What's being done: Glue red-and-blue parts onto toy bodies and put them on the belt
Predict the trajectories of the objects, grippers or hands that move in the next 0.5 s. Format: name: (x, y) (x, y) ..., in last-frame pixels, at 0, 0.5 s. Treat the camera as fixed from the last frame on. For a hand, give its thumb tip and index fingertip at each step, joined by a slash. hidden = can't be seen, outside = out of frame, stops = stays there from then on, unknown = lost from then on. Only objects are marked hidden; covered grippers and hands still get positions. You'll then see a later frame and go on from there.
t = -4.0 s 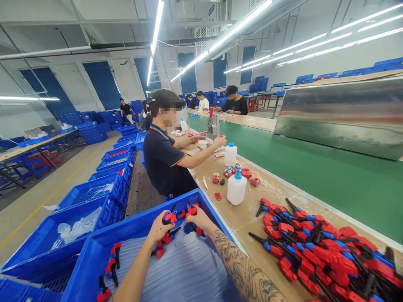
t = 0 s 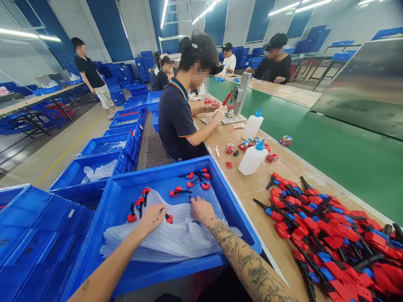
red-and-blue part with black rod: (169, 218) (179, 222)
left hand: (170, 216)/(173, 219) (179, 227)/(180, 219)
right hand: (195, 213)/(193, 201) (199, 197)/(201, 201)

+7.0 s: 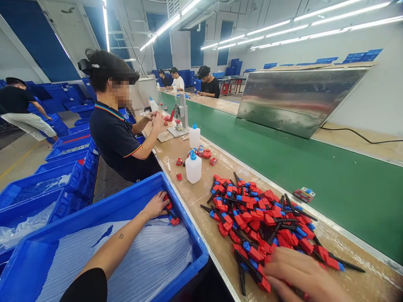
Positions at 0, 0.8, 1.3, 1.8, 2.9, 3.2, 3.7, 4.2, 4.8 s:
handful of red-and-blue parts: (167, 202) (134, 229) (140, 253) hidden hidden hidden hidden hidden hidden
red-and-blue part with black rod: (174, 221) (149, 213) (148, 204) hidden hidden hidden hidden hidden hidden
red toy robot body: (304, 195) (304, 195) (304, 195) (304, 195) outside outside hidden hidden outside
left hand: (168, 212)/(169, 204) (137, 231)/(139, 232) (143, 264)/(144, 255) (254, 254)/(247, 236) outside outside outside outside unknown

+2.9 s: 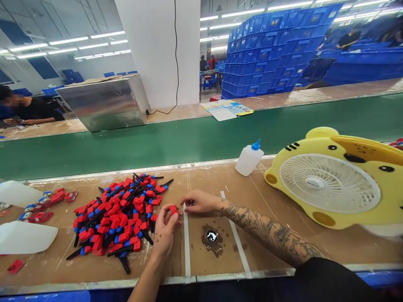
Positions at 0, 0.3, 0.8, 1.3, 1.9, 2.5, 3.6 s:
red-and-blue part with black rod: (173, 211) (168, 221) (181, 228) (183, 228) (213, 235) (217, 232) (203, 180)
red toy robot body: (189, 202) (213, 189) (237, 208) (239, 215) (249, 223) (247, 225) (212, 188)
left hand: (178, 213)/(173, 207) (169, 224)/(167, 216) (182, 222)/(179, 211) (183, 215)/(187, 215) (204, 242)/(222, 242) (211, 238)/(226, 236) (220, 192)/(206, 174)
right hand: (187, 207)/(183, 202) (214, 175)/(207, 183) (234, 201)/(229, 200) (240, 219)/(232, 207) (247, 229)/(248, 215) (245, 236)/(248, 214) (212, 197)/(213, 178)

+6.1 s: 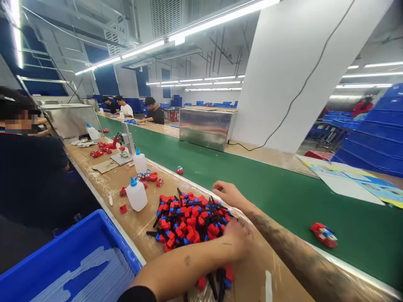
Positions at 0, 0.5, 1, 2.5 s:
red toy robot body: (180, 170) (184, 170) (257, 190) outside
red-and-blue part with black rod: hidden hidden (262, 252) outside
right hand: (215, 191)/(213, 192) (180, 172)/(183, 170) (247, 194)/(249, 182) outside

